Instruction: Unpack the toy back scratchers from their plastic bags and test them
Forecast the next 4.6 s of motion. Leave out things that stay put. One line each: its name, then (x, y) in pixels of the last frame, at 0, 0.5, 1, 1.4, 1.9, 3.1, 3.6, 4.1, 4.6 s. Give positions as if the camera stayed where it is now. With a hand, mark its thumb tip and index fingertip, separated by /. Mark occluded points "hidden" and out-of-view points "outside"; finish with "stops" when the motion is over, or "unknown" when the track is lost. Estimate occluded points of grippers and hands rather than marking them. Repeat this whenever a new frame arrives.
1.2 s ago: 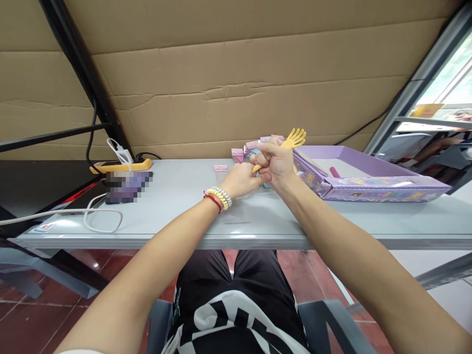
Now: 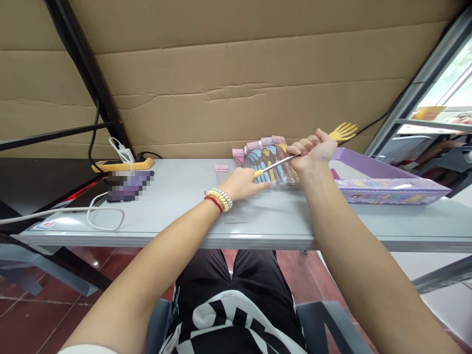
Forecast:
yellow telescopic back scratcher: (302, 153) (298, 136) (310, 139) (307, 135) (311, 135) (278, 122) (290, 130) (298, 130) (290, 131)
yellow handle grip: (257, 174) (250, 174) (251, 172) (252, 172) (252, 173) (239, 165) (246, 167) (250, 165) (245, 165)
left hand: (270, 184)/(251, 186) (271, 183)/(255, 180) (266, 180)/(246, 185) (268, 183)/(258, 177) (271, 181)/(250, 183) (261, 172)/(250, 174) (260, 180)/(251, 178) (264, 174)/(250, 178) (263, 182)/(250, 172)
right hand: (317, 119)/(316, 145) (253, 151)/(271, 161) (256, 150)/(278, 159) (254, 151)/(275, 159) (254, 153)/(278, 157) (239, 135)/(259, 147) (246, 137)/(263, 148) (256, 132)/(271, 144) (250, 135)/(265, 149)

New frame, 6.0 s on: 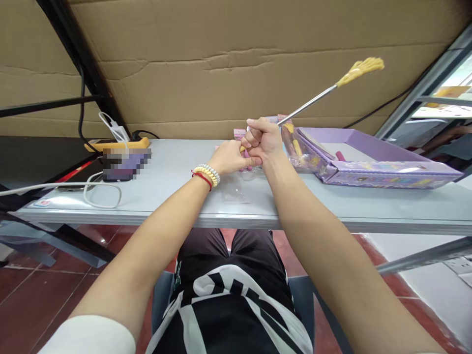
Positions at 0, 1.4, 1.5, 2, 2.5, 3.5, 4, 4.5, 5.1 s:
yellow telescopic back scratcher: (310, 102) (358, 124) (352, 91) (273, 61) (206, 143) (241, 126) (185, 151) (171, 152) (153, 152)
yellow handle grip: (243, 148) (214, 131) (203, 127) hidden hidden (148, 156) stops
left hand: (261, 161)/(250, 162) (223, 131)/(217, 146) (205, 134)/(207, 141) (168, 155)/(165, 152) (147, 93)/(169, 105) (248, 144)/(246, 142) (198, 159)/(194, 157) (180, 159)/(172, 157) (159, 153)/(150, 152)
right hand: (246, 115)/(266, 132) (317, 110)/(309, 127) (304, 104)/(292, 125) (248, 111)/(260, 131) (241, 158)/(245, 163) (234, 116)/(231, 128) (231, 129)/(231, 140) (229, 134)/(230, 144) (224, 140)/(227, 149)

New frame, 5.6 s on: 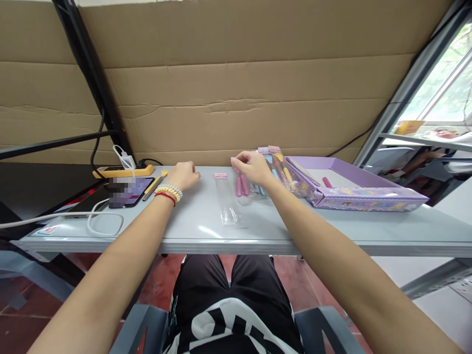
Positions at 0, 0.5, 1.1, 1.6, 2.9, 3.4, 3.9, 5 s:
clear plastic bag: (229, 204) (229, 204) (226, 201) (226, 225) (242, 243) (224, 238) (219, 235) (222, 238)
pink paper label: (221, 176) (221, 176) (221, 175) (227, 184) (236, 183) (234, 184) (244, 171) hidden
left hand: (196, 174)/(193, 172) (227, 182)/(221, 181) (227, 194)/(220, 186) (228, 204)/(224, 177) (232, 185)/(229, 170) (233, 179)/(234, 168) (230, 189)/(235, 171) (219, 179)/(212, 179)
right hand: (233, 161)/(236, 168) (245, 174)/(244, 179) (249, 174)/(248, 178) (244, 181)/(244, 188) (242, 173)/(246, 171) (236, 180)/(240, 183) (247, 166)/(251, 170) (236, 190)/(235, 182)

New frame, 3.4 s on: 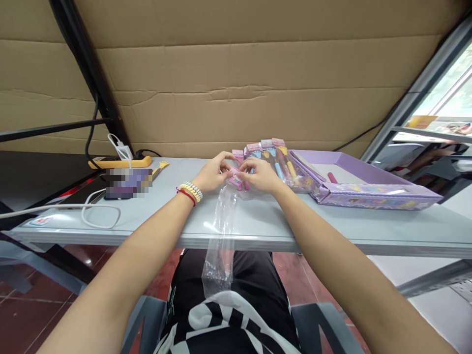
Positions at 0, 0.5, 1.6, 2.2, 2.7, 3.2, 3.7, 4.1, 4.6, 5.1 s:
clear plastic bag: (222, 236) (217, 232) (220, 234) (247, 235) (233, 164) (346, 139) (343, 176) stops
pink paper label: (235, 178) (246, 165) hidden hidden (212, 176) stops
pink back scratcher: (245, 175) (245, 175) (245, 175) (245, 175) (245, 175) (245, 175) (245, 175) (245, 175) (244, 170) (240, 164)
clear plastic bag: (243, 171) (243, 171) (243, 171) (243, 171) (243, 171) (243, 171) (243, 171) (243, 171) (242, 168) (237, 159)
pink paper label: (237, 153) (237, 153) (237, 153) (237, 153) (237, 153) (237, 153) (237, 153) (237, 153) (238, 153) (229, 140)
left hand: (233, 173)/(235, 161) (231, 183)/(236, 164) (219, 172)/(212, 172) (236, 178)/(230, 178) (196, 142)/(192, 143) (217, 157)/(213, 154) (223, 162)/(219, 159) (224, 167)/(221, 167) (225, 179)/(223, 180) (230, 162)/(227, 173)
right hand: (237, 174)/(241, 177) (249, 159)/(253, 164) (237, 184)/(236, 176) (235, 177)/(237, 179) (245, 174)/(240, 161) (318, 154)/(337, 143) (334, 146)/(358, 137) (270, 155)/(267, 154) (246, 177)/(251, 177) (246, 162)/(249, 172)

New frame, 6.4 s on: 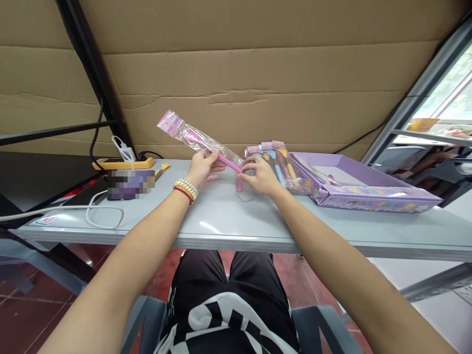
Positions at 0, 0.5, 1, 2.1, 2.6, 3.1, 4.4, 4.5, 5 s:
pink back scratcher: (214, 153) (218, 157) (225, 157) (247, 173) (247, 183) stops
clear plastic bag: (202, 144) (196, 143) (199, 149) (219, 207) (238, 228) (231, 236) (220, 240) (219, 235) (207, 239)
pink paper label: (170, 123) (159, 126) (163, 137) (231, 155) (237, 175) (234, 170) (240, 179) stops
left hand: (223, 148)/(218, 154) (208, 140)/(201, 147) (189, 134)/(199, 145) (232, 181)/(232, 179) (241, 185)/(233, 192) (240, 178)/(232, 184) (237, 184)/(241, 163) (238, 183)/(241, 162) (233, 183)/(235, 176)
right hand: (238, 175)/(238, 174) (240, 178)/(243, 180) (246, 169)/(246, 172) (248, 178)/(251, 178) (240, 178)/(237, 166) (237, 180)/(238, 164) (239, 174)/(246, 176) (241, 170)/(248, 171) (239, 173)/(245, 170)

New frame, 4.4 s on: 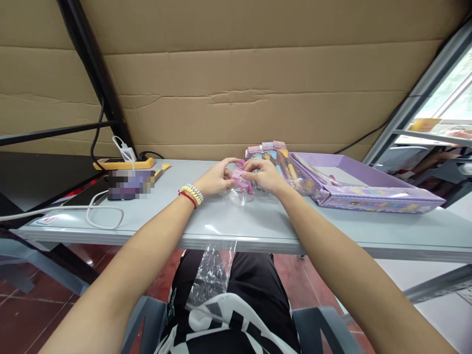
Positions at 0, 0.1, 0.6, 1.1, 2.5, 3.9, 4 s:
clear plastic bag: (221, 241) (219, 236) (208, 239) (219, 236) (322, 94) (338, 176) (338, 176)
pink paper label: (240, 179) (242, 174) (242, 176) (225, 200) stops
left hand: (238, 184)/(242, 163) (239, 183)/(241, 162) (234, 183)/(236, 176) (233, 180)/(235, 173) (219, 152)/(214, 151) (224, 171)/(220, 168) (231, 181)/(227, 179)
right hand: (240, 174)/(246, 176) (242, 170)/(249, 172) (240, 173)/(246, 171) (234, 171)/(241, 177) (288, 138)/(290, 147) (243, 177)/(245, 178) (242, 180)/(242, 180)

